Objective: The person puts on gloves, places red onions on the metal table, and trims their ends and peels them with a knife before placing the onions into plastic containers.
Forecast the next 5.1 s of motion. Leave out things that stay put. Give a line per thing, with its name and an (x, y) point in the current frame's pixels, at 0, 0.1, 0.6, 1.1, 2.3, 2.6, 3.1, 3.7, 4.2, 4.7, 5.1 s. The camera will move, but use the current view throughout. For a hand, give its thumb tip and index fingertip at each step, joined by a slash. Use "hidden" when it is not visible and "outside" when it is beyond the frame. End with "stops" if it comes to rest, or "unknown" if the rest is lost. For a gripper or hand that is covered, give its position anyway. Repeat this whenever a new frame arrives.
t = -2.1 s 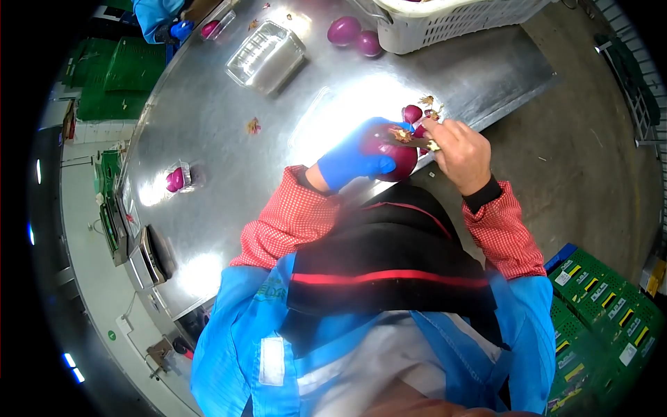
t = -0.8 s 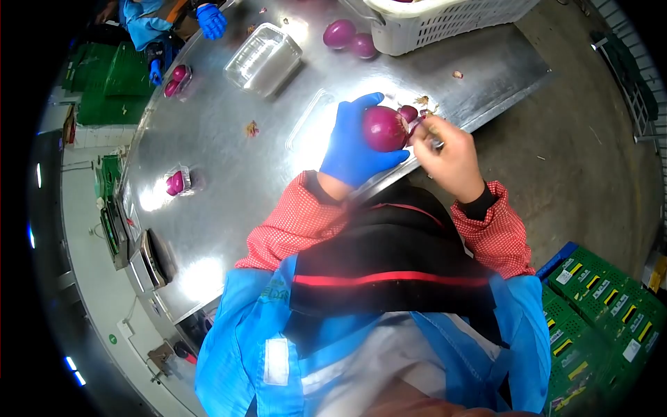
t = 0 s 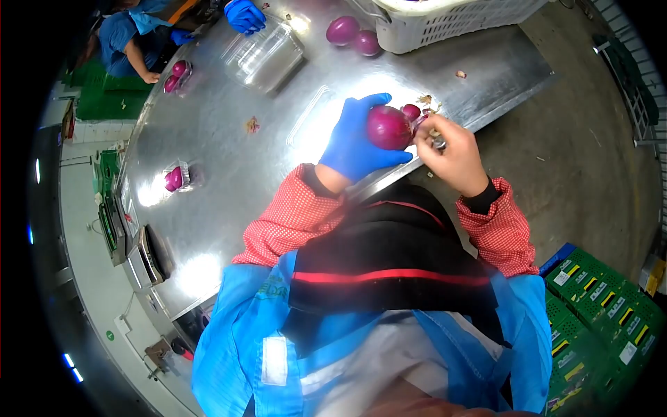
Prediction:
dark red onion: (389, 128) (390, 126) (391, 124) (397, 127) (397, 135) (400, 137) (400, 136) (396, 135) (398, 133) (395, 129) (401, 129)
curved knife: (437, 138) (432, 109) (421, 100) (420, 102) (423, 106) (434, 104) (419, 108) (430, 110) (432, 109) (439, 108) (442, 107)
right hand: (416, 142)/(420, 127) (416, 137)/(424, 121) (409, 129)/(417, 123) (413, 134)/(415, 123) (416, 140)/(415, 131) (421, 134)/(422, 130) (416, 139)/(419, 127) (418, 133)/(426, 120) (423, 134)/(433, 122) (421, 131)/(425, 120) (427, 129)/(431, 114)

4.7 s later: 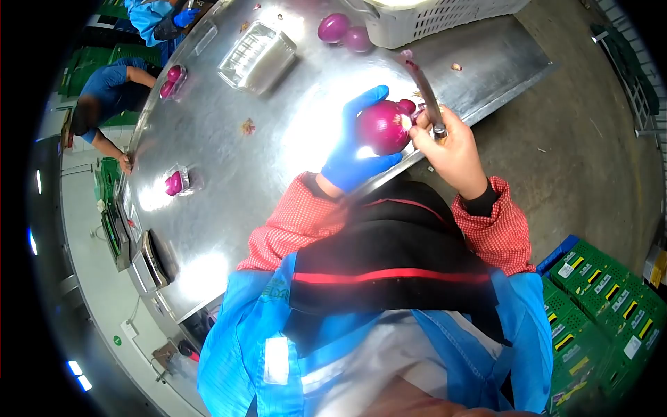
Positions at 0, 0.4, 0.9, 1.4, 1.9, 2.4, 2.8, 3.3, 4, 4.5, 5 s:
dark red onion: (384, 127) (389, 127) (393, 133) (393, 129) (399, 143) (388, 138) (314, 128) (313, 133) stops
curved knife: (430, 102) (434, 101) (424, 105) (460, 90) (419, 132) (427, 142) (420, 133) (439, 124) (468, 116) (456, 121) (466, 121)
left hand: (404, 160)/(380, 96) (405, 158)/(386, 96) (407, 163)/(396, 105) (405, 159)/(395, 96) (409, 168)/(407, 110) (403, 160)/(398, 105) (324, 128)/(309, 105) outside unknown
right hand: (412, 128)/(417, 115) (419, 125)/(423, 109) (417, 137)/(416, 116) (442, 122)/(444, 118) (424, 145)/(422, 132) (411, 143)/(412, 126) (420, 145)/(421, 138) (433, 137)/(437, 135) (465, 128)/(467, 131) (453, 133)/(454, 135) (464, 131)/(464, 137)

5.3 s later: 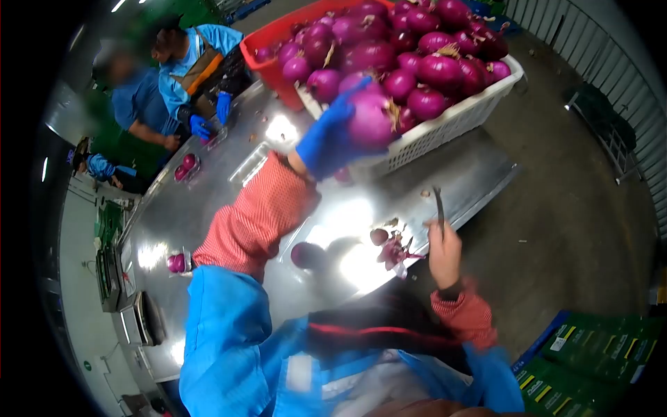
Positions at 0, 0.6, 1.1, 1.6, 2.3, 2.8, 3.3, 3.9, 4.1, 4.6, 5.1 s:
large purple onion: (370, 118) (343, 234) (337, 235) (334, 244) (329, 254) (323, 264) (327, 267) (341, 253) (344, 249) (337, 264) (346, 267)
curved knife: (440, 214) (372, 237) (375, 230) (363, 244) (373, 239) (367, 239) (369, 238) (347, 239) (366, 256) (347, 263) (367, 244)
left hand: (350, 104)/(371, 85) (322, 234)/(349, 207) (336, 248)/(327, 202) (333, 261)/(329, 220) (323, 264)/(326, 233) (297, 252)/(331, 257) (302, 250)/(338, 260) (319, 259)/(336, 247) (343, 280)/(324, 228) (335, 290)/(336, 243) (346, 292)/(340, 246)
right hand: (433, 228)/(428, 226) (385, 241)/(383, 231) (391, 244)/(388, 228) (376, 249)/(375, 239) (363, 244)/(367, 235) (357, 256)/(366, 249) (356, 253)/(361, 245) (342, 265)/(349, 243) (362, 253)/(351, 259) (365, 265)/(361, 259) (354, 269)/(355, 254)

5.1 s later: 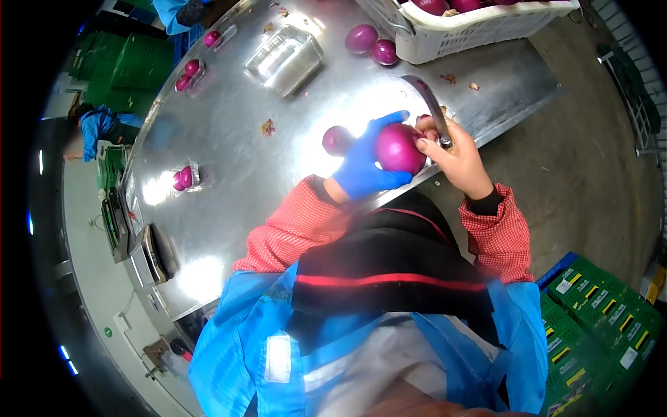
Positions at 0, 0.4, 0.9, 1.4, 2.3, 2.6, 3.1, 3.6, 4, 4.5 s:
dark red onion: (338, 141) (338, 141) (338, 141) (264, 196) (187, 212) stops
large purple onion: (400, 149) (368, 127) (352, 124) (267, 167) (181, 220) stops
curved knife: (438, 116) (446, 129) (425, 129) (388, 125) (356, 147) (356, 147) (356, 147) (356, 147) hidden hidden
clear plastic tray: (339, 133) (340, 137) (342, 140) (272, 182) (188, 215) stops
left hand: (409, 175)/(403, 116) (380, 143)/(353, 103) (311, 143)/(312, 133) (266, 204)/(255, 190) (330, 235)/(330, 221) (310, 254)/(310, 243) (287, 317)/(285, 311) (260, 362)/(262, 364) (230, 356)/(230, 353) (199, 365)/(198, 360)
right hand: (422, 144)/(421, 128) (425, 150)/(428, 147) (421, 146)/(426, 135) (386, 143)/(387, 145) (338, 262)/(334, 254) (327, 306)/(324, 294) (290, 342)/(290, 339) (280, 355)/(268, 356) (232, 353)/(231, 352) (176, 333)/(176, 330)

